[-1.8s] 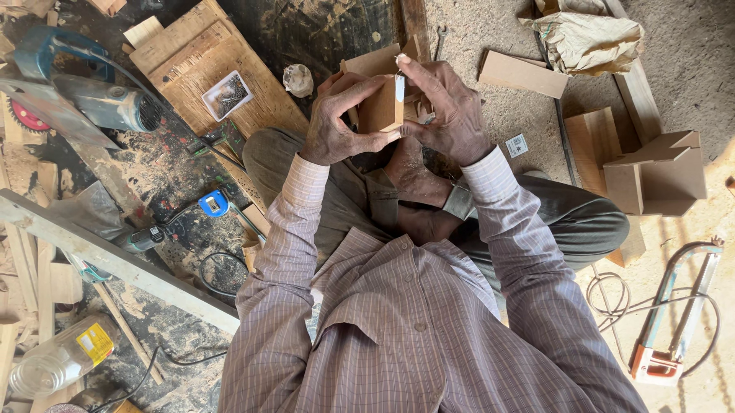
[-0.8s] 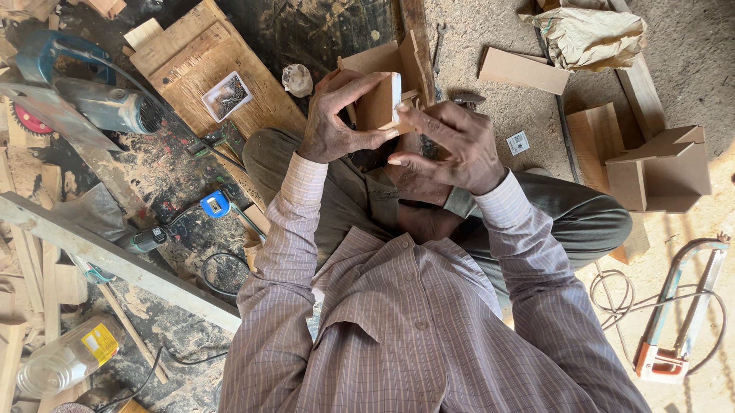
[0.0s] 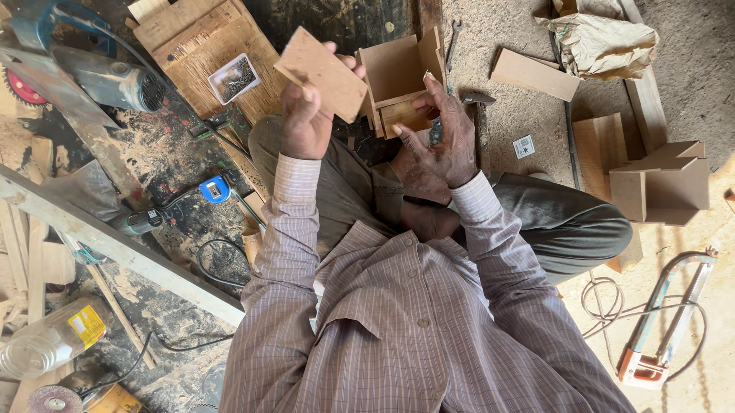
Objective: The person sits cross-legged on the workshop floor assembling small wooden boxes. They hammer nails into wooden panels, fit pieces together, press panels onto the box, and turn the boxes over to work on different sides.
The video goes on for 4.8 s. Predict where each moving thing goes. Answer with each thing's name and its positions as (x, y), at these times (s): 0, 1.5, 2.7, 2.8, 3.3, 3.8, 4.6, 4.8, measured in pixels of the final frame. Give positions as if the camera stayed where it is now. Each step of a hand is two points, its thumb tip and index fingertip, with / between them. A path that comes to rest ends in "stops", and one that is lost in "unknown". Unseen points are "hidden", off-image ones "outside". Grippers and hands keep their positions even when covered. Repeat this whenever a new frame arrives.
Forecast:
small rectangular wooden panel: (323, 75) (283, 123) (288, 124) (288, 124) (285, 122) (282, 116) stops
left hand: (316, 94)/(329, 49) (260, 140)/(284, 100) (266, 139)/(288, 101) (266, 139)/(288, 101) (262, 139)/(288, 101) (257, 133)/(284, 97) stops
right hand: (396, 129)/(430, 73) (313, 86)/(323, 64) (308, 81)/(316, 46) (308, 78)/(317, 44) (330, 89)/(329, 73) (336, 118)/(337, 95) (315, 152)/(302, 121) (309, 156)/(302, 116)

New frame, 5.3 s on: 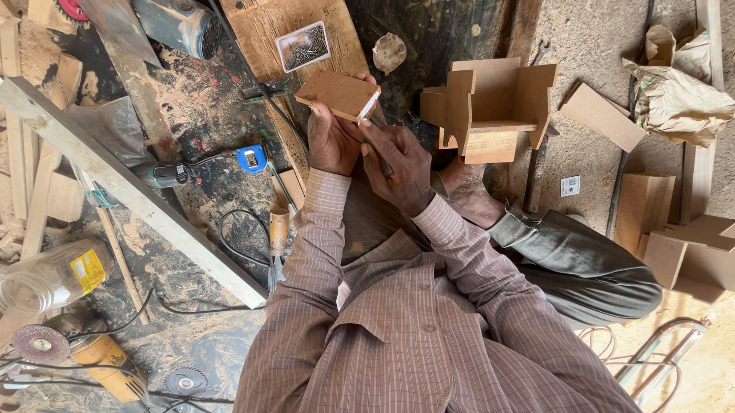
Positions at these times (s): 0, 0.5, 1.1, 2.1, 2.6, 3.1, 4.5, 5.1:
small rectangular wooden panel: (338, 94) (337, 94) (341, 94) (436, 108) (459, 105) (461, 106) (472, 110) (472, 111)
partly assembled wooden box: (490, 107) (490, 107) (490, 107) (490, 107) (490, 107) (500, 86) (489, 99) (493, 99)
left hand: (311, 106)/(341, 73) (312, 106)/(340, 73) (320, 110)/(345, 73) (438, 142)/(411, 65) (455, 140)/(435, 80) (453, 144)/(432, 80) (440, 91)/(443, 83) (438, 98)/(442, 83)
right hand: (361, 150)/(362, 118) (368, 133)/(394, 87) (351, 168)/(355, 138) (472, 127)/(563, 95) (473, 124)/(563, 85) (472, 135)/(547, 63) (495, 133)/(538, 62) (493, 136)/(539, 57)

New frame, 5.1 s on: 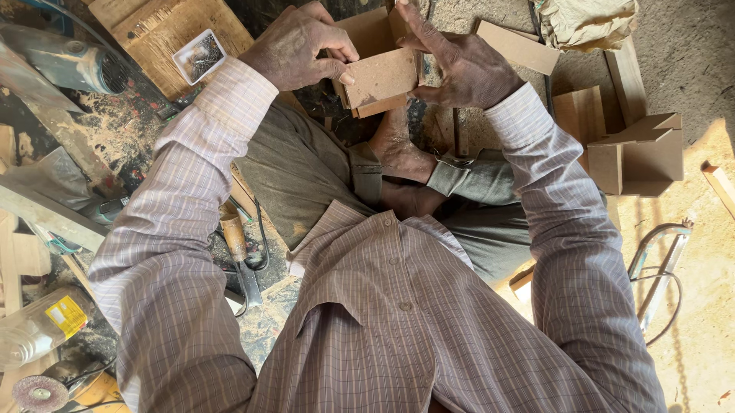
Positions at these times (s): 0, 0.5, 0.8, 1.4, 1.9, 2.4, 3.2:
small rectangular wooden panel: (381, 77) (383, 77) (383, 76) (377, 72) (375, 68) stops
left hand: (349, 74)/(349, 59) (351, 69)/(349, 59) (358, 77)/(351, 56) (354, 104)/(348, 50) (354, 100)/(345, 41) (352, 97)/(337, 39) (355, 100)/(344, 42)
right hand: (412, 96)/(411, 5) (417, 95)/(409, 9) (410, 97)/(397, 18) (418, 81)/(433, 0) (409, 73)/(435, 3) (404, 79)/(424, 8) (408, 77)/(431, 10)

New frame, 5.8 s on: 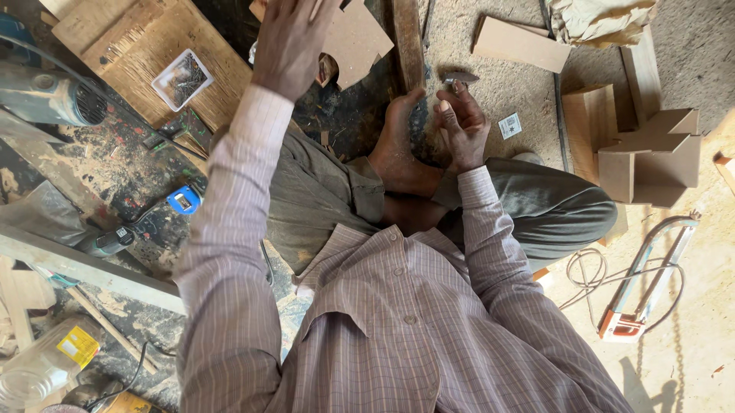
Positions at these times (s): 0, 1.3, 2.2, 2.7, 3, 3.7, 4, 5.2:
small plastic bag of glue: (268, 59) (268, 59) (277, 62) (265, 49) (419, 9) (471, 32) (454, 52) (454, 52)
left hand: (304, 19)/outside (233, 72)/(206, 59) (216, 75)/(218, 64) (203, 75)/(203, 68) (195, 75)/(185, 66) (199, 86)/(191, 75) (186, 77)/(189, 70) (203, 75)/(198, 68)
right hand: (442, 97)/(456, 70) (302, 78)/(297, 49) (297, 73)/(278, 2) (277, 60)/outside (416, 8)/outside (457, 42)/outside (454, 92)/(521, 52) (461, 114)/(491, 95)

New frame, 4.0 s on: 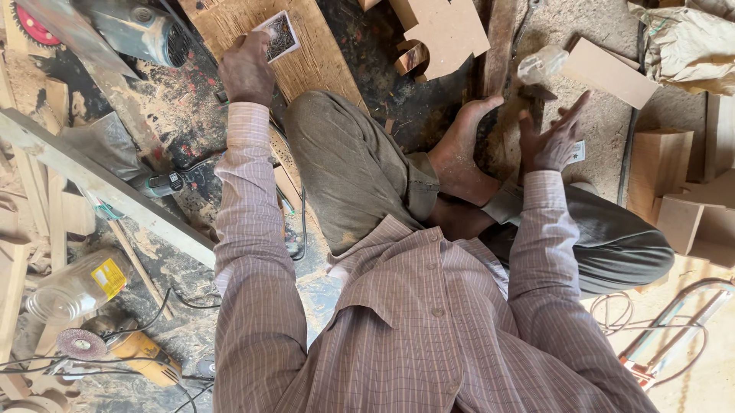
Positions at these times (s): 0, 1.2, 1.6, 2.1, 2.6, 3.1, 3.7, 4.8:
partly assembled wooden box: (441, 32) (441, 32) (441, 32) (441, 32) (441, 32) (441, 32) (447, 50) (446, 48)
wooden-handled hammer: (536, 110) (533, 117) (551, 126) (549, 125) (549, 125) (552, 129) (547, 140) (510, 120)
left hand: (260, 36)/(264, 30) (282, 38)/(278, 30) (268, 33)/(273, 31) (277, 47)/(273, 32) (276, 27)/(279, 22) (371, 40)/(374, 41) (419, 56)/(423, 41) (428, 68)/(422, 54)
right hand: (518, 105)/(599, 79) (517, 129)/(551, 116) (534, 146)/(568, 133) (533, 145)/(570, 131) (532, 147)/(568, 132) (523, 156)/(569, 142) (513, 163)/(539, 153) (495, 157)/(517, 135)

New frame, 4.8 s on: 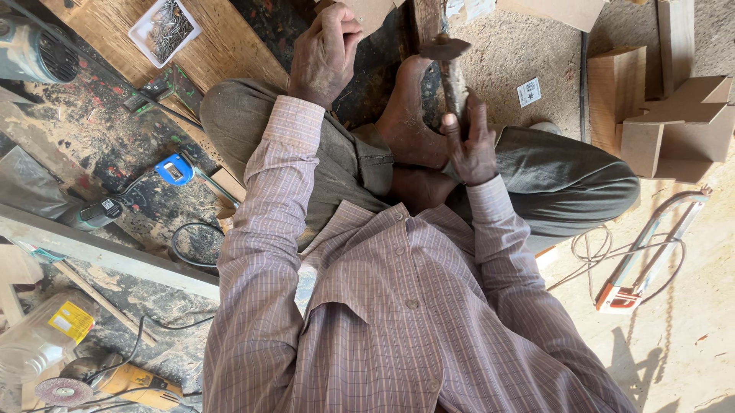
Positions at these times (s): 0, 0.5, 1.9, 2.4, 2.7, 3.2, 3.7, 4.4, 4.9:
wooden-handled hammer: (450, 73) (398, 51) (412, 37) (400, 49) (403, 46) (413, 40) (405, 41) (398, 44) (392, 45)
left hand: (361, 30)/(349, 15) (370, 35)/(353, 17) (357, 37)/(351, 12) (359, 35)/(348, 9) (357, 34)/(350, 11) (365, 41)/(361, 32) (365, 36)/(359, 39) (364, 36)/(357, 38) (363, 39)/(353, 39)
right hand: (450, 114)/(469, 86) (413, 90)/(432, 44) (421, 84)/(442, 38) (415, 89)/(430, 47) (415, 89)/(432, 45) (421, 87)/(444, 44) (415, 86)/(435, 42) (412, 85)/(428, 43) (408, 85)/(423, 41)

